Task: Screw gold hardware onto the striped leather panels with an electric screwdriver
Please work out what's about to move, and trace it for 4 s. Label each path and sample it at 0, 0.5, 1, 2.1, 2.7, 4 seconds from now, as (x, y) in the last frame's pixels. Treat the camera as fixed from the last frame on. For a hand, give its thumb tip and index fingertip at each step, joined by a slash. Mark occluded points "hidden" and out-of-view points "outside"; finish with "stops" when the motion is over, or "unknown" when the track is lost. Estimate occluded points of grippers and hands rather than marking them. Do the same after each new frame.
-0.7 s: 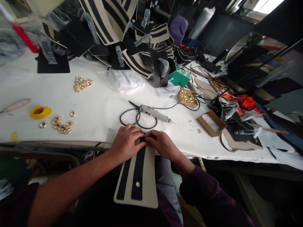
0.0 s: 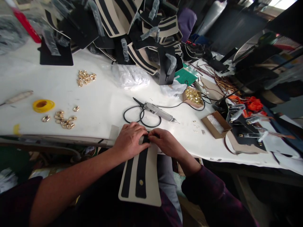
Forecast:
grey corded electric screwdriver: (159, 112) (159, 112) (159, 112) (159, 112) (179, 101) (178, 115)
right hand: (150, 137)/(149, 139) (150, 138)/(149, 140) (147, 140)/(151, 136) (162, 118)/(164, 113) (178, 108)/(173, 109) (154, 118)/(158, 127)

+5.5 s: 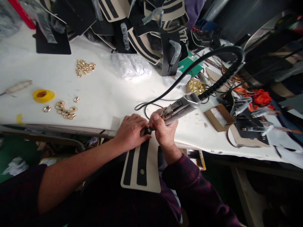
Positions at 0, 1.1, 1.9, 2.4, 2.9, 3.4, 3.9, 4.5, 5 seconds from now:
striped beige and black leather panel: (142, 159) (141, 159) (141, 159) (140, 159) (140, 159) (138, 160) (139, 160) (147, 159) (151, 161)
grey corded electric screwdriver: (178, 109) (174, 108) (182, 108) (180, 106) (178, 109) (180, 106) (180, 104) (165, 103) (165, 103)
left hand: (150, 136)/(149, 126) (149, 135)/(149, 126) (150, 136)/(148, 128) (149, 136)/(148, 128) (148, 136)/(150, 127) (149, 138)/(148, 130) (149, 137)/(149, 124) (148, 137)/(150, 119) (144, 141)/(139, 122)
right hand: (151, 114)/(156, 124) (150, 114)/(156, 122) (158, 112)/(160, 122) (158, 113)/(158, 122) (153, 114)/(158, 124) (157, 111)/(159, 122) (164, 111)/(162, 120) (157, 126)/(159, 116) (156, 143)/(159, 145)

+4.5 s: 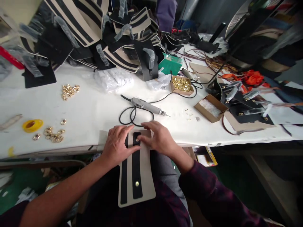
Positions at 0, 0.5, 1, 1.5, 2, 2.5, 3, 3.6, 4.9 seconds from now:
striped beige and black leather panel: (136, 167) (138, 169) (138, 175) (141, 195) (145, 216) outside (100, 226) (106, 179) (101, 175)
left hand: (137, 144)/(134, 126) (131, 149)/(123, 132) (132, 160)/(131, 156) (134, 188)/(137, 192) (136, 204)/(139, 208) outside outside (90, 196)/(111, 179) (113, 195)/(118, 185)
right hand: (142, 132)/(142, 121) (140, 149)/(143, 150) (146, 169)/(144, 170) (152, 188)/(144, 175) (154, 205)/(149, 203) outside/(144, 225) outside (118, 184)/(111, 179) (131, 198)/(130, 197)

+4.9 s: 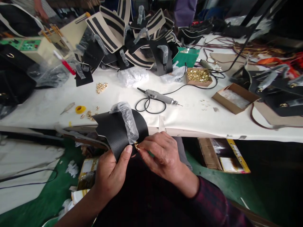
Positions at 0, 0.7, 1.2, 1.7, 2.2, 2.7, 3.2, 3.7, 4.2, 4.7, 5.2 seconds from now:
striped beige and black leather panel: (121, 133) (127, 133) (127, 133) (132, 142) (132, 149) (131, 161) (132, 159) (149, 143) (152, 142) (155, 142) (152, 142)
left hand: (128, 149)/(132, 147) (133, 145)/(136, 151) (130, 140)/(133, 140) (110, 141)/(133, 140) (131, 130)/(120, 106) (149, 123)/(144, 119) (146, 121)/(143, 119) (144, 122)/(138, 109) (150, 121)/(150, 119) stops
right hand: (140, 149)/(140, 148) (141, 149)/(138, 147) (138, 153)/(137, 140) (147, 147)/(138, 135) (153, 125)/(151, 124) (155, 118)/(152, 118) (152, 115)/(149, 111) (151, 116)/(151, 116) (153, 116)/(153, 115) (156, 117)/(155, 111) (158, 110)/(158, 105)

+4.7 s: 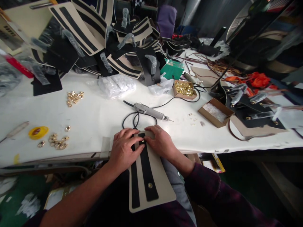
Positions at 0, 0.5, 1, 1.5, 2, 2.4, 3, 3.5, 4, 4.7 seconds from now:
grey corded electric screwdriver: (151, 112) (151, 112) (152, 101) (161, 106) (161, 114) (160, 116) (163, 114) (165, 118) (157, 109) (153, 118)
right hand: (146, 137)/(145, 129) (150, 129)/(149, 123) (152, 106)/(154, 107) (146, 112)/(151, 118) (138, 124)/(148, 134) (137, 130)/(144, 133) (141, 128)/(147, 127) (141, 130)/(147, 131) (148, 115)/(146, 121) (158, 125)/(159, 118)

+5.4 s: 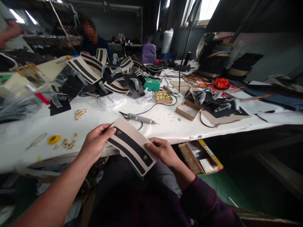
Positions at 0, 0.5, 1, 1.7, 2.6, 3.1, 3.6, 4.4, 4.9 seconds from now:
striped beige and black leather panel: (132, 145) (116, 153) (111, 146) (117, 142) (118, 135) (120, 138) (120, 141) (123, 144) (123, 145)
left hand: (115, 129)/(113, 126) (99, 139)/(114, 138) (105, 142)/(109, 136) (109, 143)/(115, 139) unknown
right hand: (146, 144)/(145, 146) (147, 148)/(138, 145) (113, 157)/(113, 144) (118, 155)/(114, 149) (126, 153)/(127, 152) (127, 153)/(125, 155) (128, 158)/(124, 156) (137, 151)/(138, 151) (126, 142)/(123, 138)

